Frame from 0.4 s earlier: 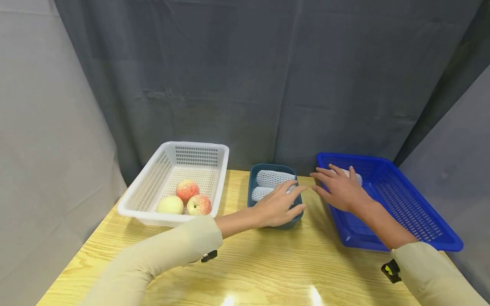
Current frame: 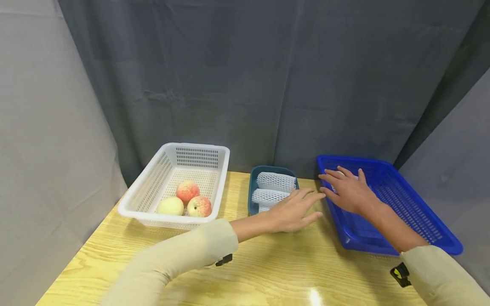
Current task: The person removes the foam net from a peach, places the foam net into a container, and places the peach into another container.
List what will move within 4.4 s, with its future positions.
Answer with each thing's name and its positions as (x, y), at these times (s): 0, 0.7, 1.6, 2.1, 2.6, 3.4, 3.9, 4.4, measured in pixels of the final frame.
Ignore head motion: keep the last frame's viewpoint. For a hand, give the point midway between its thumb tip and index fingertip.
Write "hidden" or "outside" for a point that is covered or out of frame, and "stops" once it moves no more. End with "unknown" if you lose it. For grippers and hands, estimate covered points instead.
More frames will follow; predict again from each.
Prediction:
left hand: (328, 203) (357, 227) (369, 237) (368, 239) stops
right hand: (325, 182) (332, 181) (345, 179) (347, 178) (343, 183) (344, 184) stops

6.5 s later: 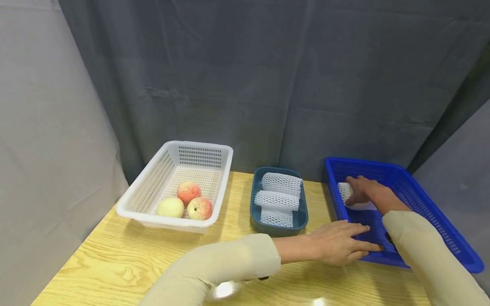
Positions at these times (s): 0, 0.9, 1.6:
pale yellow peach with pink blush: hidden (356, 181) (363, 167)
white foam net sleeve: hidden (357, 183) (362, 169)

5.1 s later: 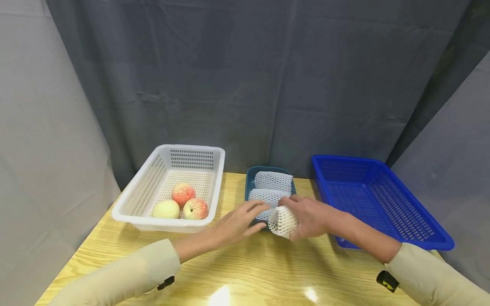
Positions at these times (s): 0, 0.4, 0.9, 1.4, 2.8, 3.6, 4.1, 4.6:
pale yellow peach with pink blush: (286, 221) (284, 226) (280, 235) (278, 244) (273, 245) (276, 244) stops
white foam net sleeve: (284, 222) (282, 226) (277, 235) (276, 245) (272, 245) (275, 244) (279, 244) (279, 244)
left hand: (275, 215) (272, 217) (271, 219) (270, 222) (268, 227) (259, 231) (247, 235) (236, 236)
right hand: (292, 220) (290, 224) (286, 232) (285, 242) (278, 240) (284, 238) (296, 239) (303, 241)

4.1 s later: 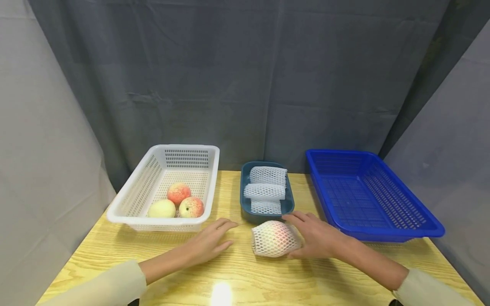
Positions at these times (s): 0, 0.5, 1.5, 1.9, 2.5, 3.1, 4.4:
pale yellow peach with pink blush: (275, 239) (275, 239) (273, 239) (272, 239) (270, 239) (273, 224) (265, 225)
white foam net sleeve: (275, 239) (275, 239) (272, 239) (270, 239) (268, 239) (271, 224) (265, 225)
left hand: (244, 231) (233, 233) (241, 235) (252, 231) (257, 218) (258, 219) (269, 226)
right hand: (291, 233) (298, 235) (283, 234) (277, 236) (278, 236) (282, 222) (273, 223)

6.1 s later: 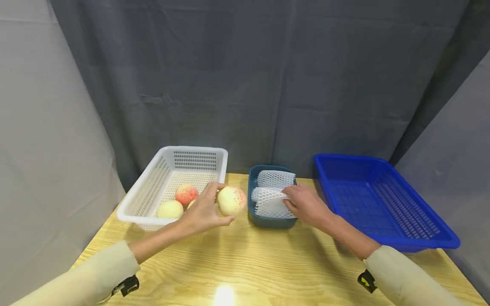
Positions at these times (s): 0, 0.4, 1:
pale yellow peach with pink blush: (231, 201) (224, 196) (216, 190)
left hand: (238, 202) (231, 198) (223, 192)

